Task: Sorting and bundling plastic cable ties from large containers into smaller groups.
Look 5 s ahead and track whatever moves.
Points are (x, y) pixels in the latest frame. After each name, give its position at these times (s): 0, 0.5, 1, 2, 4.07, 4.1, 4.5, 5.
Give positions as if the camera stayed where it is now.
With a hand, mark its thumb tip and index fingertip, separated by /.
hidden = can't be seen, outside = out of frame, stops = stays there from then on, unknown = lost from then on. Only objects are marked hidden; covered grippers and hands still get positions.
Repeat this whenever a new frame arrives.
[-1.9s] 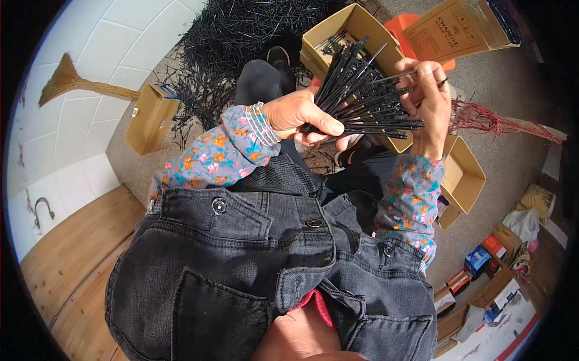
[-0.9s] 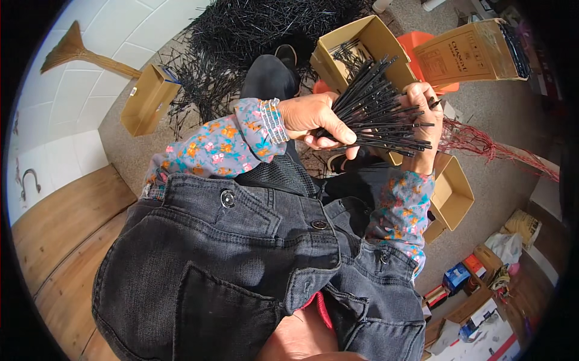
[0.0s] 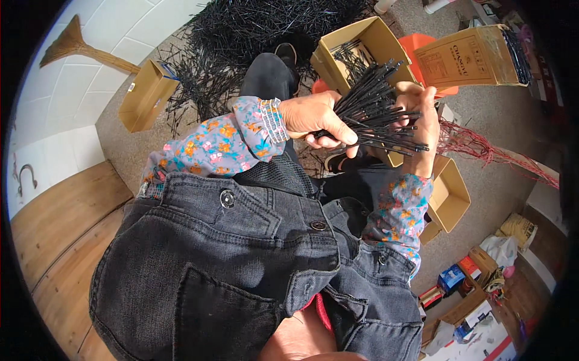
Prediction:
large bundle of black cable ties: (369, 112) (348, 85) (353, 84) (342, 75) (416, 133) (440, 147) (435, 187) (429, 174)
left hand: (355, 143)/(353, 148) (347, 108)/(349, 111) (355, 110)/(357, 110) (347, 95)/(353, 98) (368, 67)/(377, 81) (360, 61)/(367, 73) (297, 67)/(299, 66) (281, 73)/(283, 72)
right hand: (431, 89)/(401, 92) (446, 102)/(415, 96) (449, 104)/(415, 105) (411, 108)/(398, 98) (407, 148)/(415, 139) (431, 157)/(438, 150) (429, 185)/(430, 188) (424, 175)/(423, 179)

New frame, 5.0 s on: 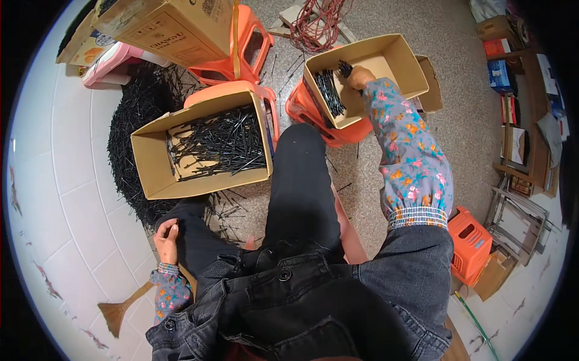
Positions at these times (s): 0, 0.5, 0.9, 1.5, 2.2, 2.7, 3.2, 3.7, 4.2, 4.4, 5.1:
large bundle of black cable ties: (348, 72) (340, 90) (335, 90) hidden hidden hidden hidden hidden hidden hidden hidden
bundle of black cable ties: hidden hidden hidden hidden (197, 134) (163, 152) (173, 185) (150, 182) (158, 199) (162, 200) (163, 222)
left hand: (174, 226)/(175, 221) (171, 226)/(170, 222) (175, 221)/(169, 218) (180, 221)/(175, 222) (178, 221)/(175, 222) (164, 216)/(163, 215) (151, 166)/(164, 156) (130, 180)/(131, 168) (135, 188)/(134, 176) (139, 193)/(138, 180) (138, 207)/(144, 205)
right hand: (346, 81)/(352, 83) (339, 84)/(349, 81) (333, 60)/(334, 59) (208, 141)/(210, 128) (200, 140)/(197, 131) (162, 158)/(166, 157) (170, 191)/(178, 192) (198, 141)/(200, 148) (172, 192)/(179, 199) (180, 194)/(183, 196) (188, 184)/(189, 184)

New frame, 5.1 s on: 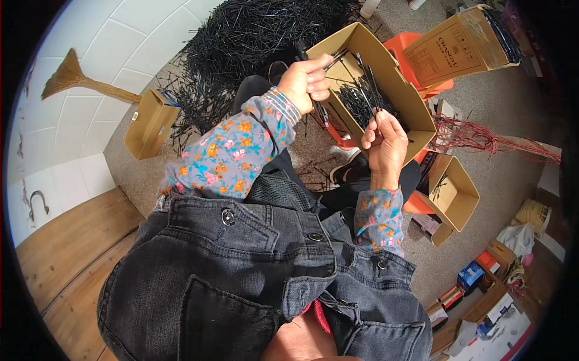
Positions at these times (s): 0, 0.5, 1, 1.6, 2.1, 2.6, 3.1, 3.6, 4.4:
bundle of black cable ties: (313, 88) (307, 66) (332, 87) (338, 108) (335, 118) (335, 93) (333, 93) (330, 89) (324, 95)
left hand: (320, 53)/(328, 61) (325, 43)/(331, 56) (356, 80)/(355, 91) (355, 106)/(356, 124) (358, 114)/(364, 130) (333, 59)/(349, 62) (336, 69)/(347, 64) (331, 61)/(344, 57) (340, 79)/(347, 85)
right hand: (382, 114)/(376, 111) (382, 115)/(374, 110) (384, 115)/(371, 111) (382, 95)/(374, 89) (388, 86)/(364, 78) (372, 111)/(339, 114) (351, 121)/(344, 131) (347, 120)/(338, 127) (377, 125)/(368, 136)

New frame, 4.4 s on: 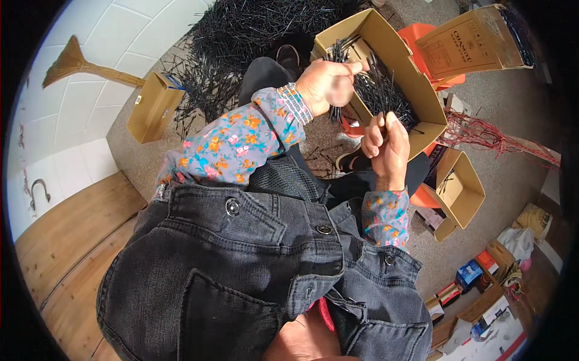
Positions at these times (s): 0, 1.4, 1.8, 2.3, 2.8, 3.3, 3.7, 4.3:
bundle of black cable ties: (337, 79) (355, 77) (352, 72) (348, 85) (353, 85) (354, 71) stops
left hand: (355, 64)/(362, 70) (356, 48)/(373, 37) (352, 46)/(369, 40) (356, 60)/(375, 69) (363, 59)/(384, 66) (354, 42)/(372, 39) (358, 47)/(377, 44) unknown
right hand: (391, 114)/(382, 125) (373, 116)/(367, 118) (374, 112)/(374, 115) (417, 107)/(411, 115) (408, 107)/(404, 111) (345, 126)/(350, 128) (366, 111)/(369, 107) (364, 110)/(364, 110)

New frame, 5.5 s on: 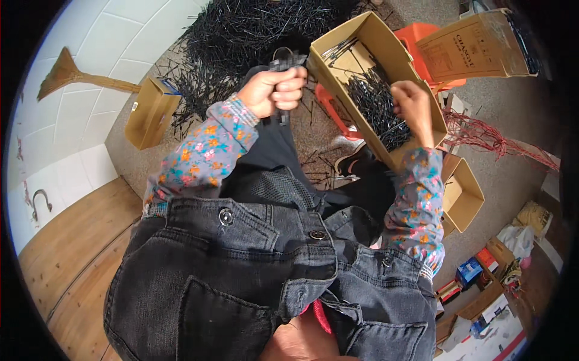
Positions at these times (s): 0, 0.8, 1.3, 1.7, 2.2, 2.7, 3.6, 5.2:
bundle of black cable ties: (284, 86) (272, 79) (274, 79) (273, 78) (279, 82) (333, 92) (325, 93) (278, 80)
small handful of black cable ties: hidden (340, 67) (341, 69) (349, 75) (368, 59) (369, 96) (368, 111) hidden
left hand: (296, 71)/(305, 80) (280, 69)/(283, 78) (283, 71)/(285, 80) (283, 70)/(286, 79) (292, 71)/(293, 76) (365, 98)/(363, 97) (354, 86)/(353, 94) (284, 62)/(289, 73)
right hand: (393, 87)/(391, 86) (349, 68)/(339, 56) (349, 69)/(339, 56) (349, 73)/(345, 68) (368, 68)/(364, 70) (367, 103)/(355, 105) (378, 117)/(369, 125) (340, 96)/(347, 78)

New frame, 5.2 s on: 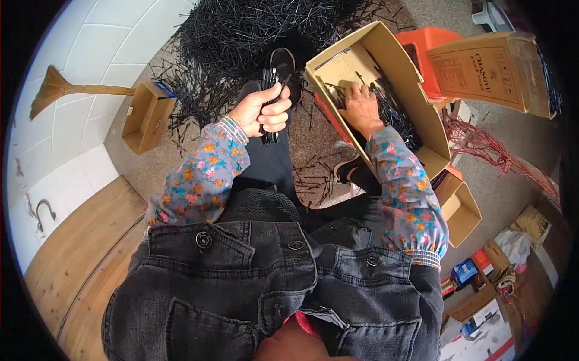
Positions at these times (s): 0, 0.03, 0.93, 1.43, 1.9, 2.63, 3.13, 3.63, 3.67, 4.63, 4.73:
bundle of black cable ties: (270, 105) (269, 104) (285, 105) (340, 117) (323, 119) (321, 127) (311, 111) (332, 145) (331, 144) (321, 123) (310, 113)
small handful of black cable ties: (344, 94) (345, 95) (400, 97) (382, 132) (378, 134) (383, 147) (381, 149) (387, 160) (386, 160) (361, 157) (353, 155)
left hand: (276, 83)/(282, 97) (277, 83)/(282, 97) (307, 92)/(311, 98) (375, 117)/(369, 119) (359, 112)/(352, 115) (354, 115)/(353, 120) (341, 79)/(345, 104) (362, 164)/(351, 173) (360, 161)/(352, 171) (355, 114)/(356, 123) (346, 99)/(351, 107)
right hand: (340, 106)/(348, 87) (341, 106)/(349, 89) (400, 101)/(390, 102) (381, 141)/(370, 139) (371, 150)/(363, 151) (382, 156)/(365, 157) (379, 163)/(365, 166) (378, 163)/(371, 142) (381, 164)/(373, 139) (376, 163)/(355, 159) (378, 163)/(356, 163)

